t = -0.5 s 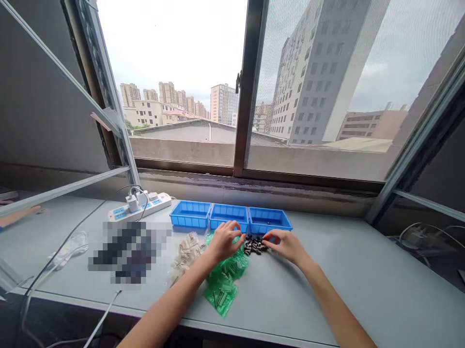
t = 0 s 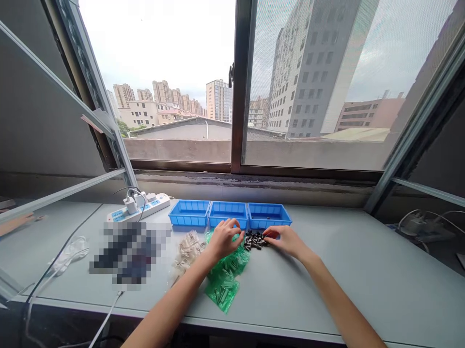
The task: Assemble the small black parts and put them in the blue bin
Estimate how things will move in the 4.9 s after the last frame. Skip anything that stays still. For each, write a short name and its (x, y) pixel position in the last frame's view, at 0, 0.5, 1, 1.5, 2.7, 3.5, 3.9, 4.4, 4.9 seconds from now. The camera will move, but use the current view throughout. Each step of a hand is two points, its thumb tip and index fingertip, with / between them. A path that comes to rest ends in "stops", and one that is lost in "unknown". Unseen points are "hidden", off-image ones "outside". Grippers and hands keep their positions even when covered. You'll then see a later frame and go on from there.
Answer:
small black part: hidden (254, 236) (249, 233) (249, 234) (251, 229) (255, 227) (251, 230) (252, 229) (279, 213)
left hand: (243, 231)/(240, 239) (244, 234)/(242, 239) (246, 234)/(243, 236) (252, 238)/(246, 237) (247, 237)/(244, 239) (250, 238)/(247, 235) (251, 238)/(247, 236) (250, 233)/(252, 231) (247, 230)/(244, 233)
right hand: (265, 238)/(263, 238) (256, 240)/(253, 237) (252, 235)/(251, 232) (250, 232)/(249, 226) (254, 226)/(249, 225) (255, 225)/(253, 226) (251, 230)/(250, 229) (251, 235)/(249, 228) (276, 212)/(275, 213)

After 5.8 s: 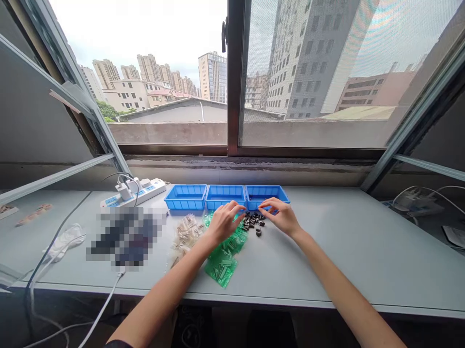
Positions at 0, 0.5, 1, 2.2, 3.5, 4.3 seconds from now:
small black part: hidden hidden hidden (244, 222) (248, 207) (247, 212)
left hand: (244, 214)/(243, 212) (244, 218)/(242, 222) (244, 217)/(240, 225) (243, 217)/(238, 223) (243, 213)/(242, 208) (246, 214)/(245, 211)
right hand: (259, 208)/(259, 210) (250, 233)/(246, 220) (246, 230)/(240, 225) (245, 228)/(242, 227) (249, 209)/(247, 208) (247, 214)/(246, 214)

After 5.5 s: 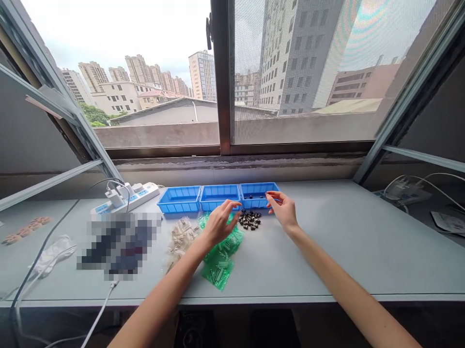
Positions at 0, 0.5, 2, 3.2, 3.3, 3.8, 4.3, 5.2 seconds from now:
small black part: hidden hidden hidden (273, 239) (273, 239) (273, 239) (273, 238) (245, 220)
left hand: (239, 212)/(241, 207) (232, 207)/(235, 202) (203, 195)/(213, 195) (206, 196)/(214, 203) (206, 196)/(212, 204) (206, 192)/(211, 204) (203, 193)/(208, 202) (253, 232)/(248, 231)
right hand: (266, 192)/(266, 194) (259, 198)/(258, 193) (253, 220)/(259, 226) (260, 225)/(258, 226) (260, 224)/(258, 226) (260, 226)/(266, 227) (267, 238)/(268, 231) (243, 221)/(243, 222)

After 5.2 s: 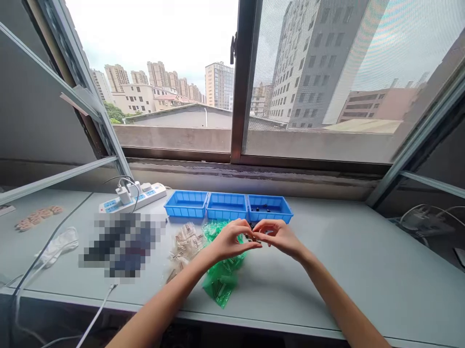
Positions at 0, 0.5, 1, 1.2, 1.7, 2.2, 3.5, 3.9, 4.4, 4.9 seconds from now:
small black part: (254, 233) (252, 225) (257, 221) (261, 216) (268, 211) (273, 209) (250, 224) (250, 224) (276, 209) hidden
left hand: (261, 247)/(256, 245) (252, 228)/(252, 226) (240, 212)/(243, 214) (232, 208)/(235, 209) (225, 204)/(235, 212) (225, 205)/(235, 213) (252, 228)/(250, 225) (248, 226)/(249, 224) (239, 220)/(242, 216) (243, 220)/(239, 225)
right hand: (252, 234)/(252, 235) (251, 228)/(251, 227) (255, 224)/(255, 221) (261, 217)/(258, 216) (267, 212)/(266, 210) (273, 210)/(272, 207) (252, 227)/(249, 224) (251, 227)/(249, 224) (275, 209)/(274, 207) (265, 216)/(264, 212)

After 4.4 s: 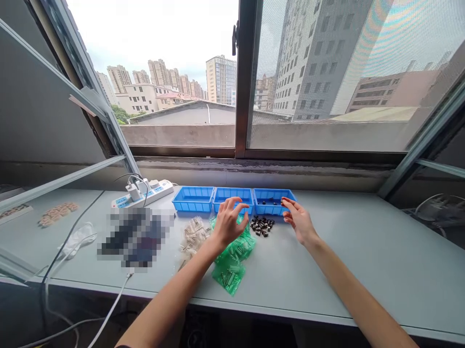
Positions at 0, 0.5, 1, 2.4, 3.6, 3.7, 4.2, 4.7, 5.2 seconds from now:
small black part: hidden hidden hidden (256, 217) (257, 213) (257, 212) (258, 211) (255, 212) (275, 202)
left hand: (245, 213)/(248, 209) (249, 213)/(245, 218) (231, 194)/(241, 206) (258, 212)/(256, 223) (255, 214)/(255, 211) (255, 215)/(254, 213) (256, 215)/(256, 210) (258, 217)/(254, 214) (252, 217)/(254, 214)
right hand: (281, 201)/(280, 200) (271, 208)/(270, 205) (262, 239)/(258, 222) (255, 221)/(257, 219) (259, 216)/(258, 215) (259, 216)/(258, 215) (260, 213)/(259, 211) (258, 213)/(255, 211) (276, 200)/(273, 203)

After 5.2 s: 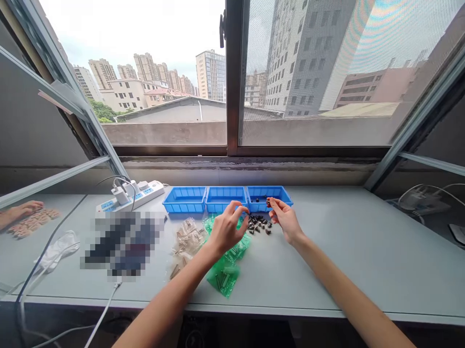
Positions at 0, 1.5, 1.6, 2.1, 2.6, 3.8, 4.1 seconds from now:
small black part: hidden hidden hidden hidden (262, 230) (257, 209) (250, 216)
left hand: (246, 216)/(247, 213) (246, 219)/(246, 220) (247, 221)/(244, 222) (246, 220)/(245, 220) (245, 220)/(244, 220) (245, 224)/(248, 225) (255, 233)/(247, 228)
right hand: (269, 198)/(266, 201) (259, 220)/(263, 225) (261, 222)/(264, 226) (263, 225)/(266, 230) (266, 233)/(263, 232) (255, 210)/(254, 206) (251, 215)/(251, 209)

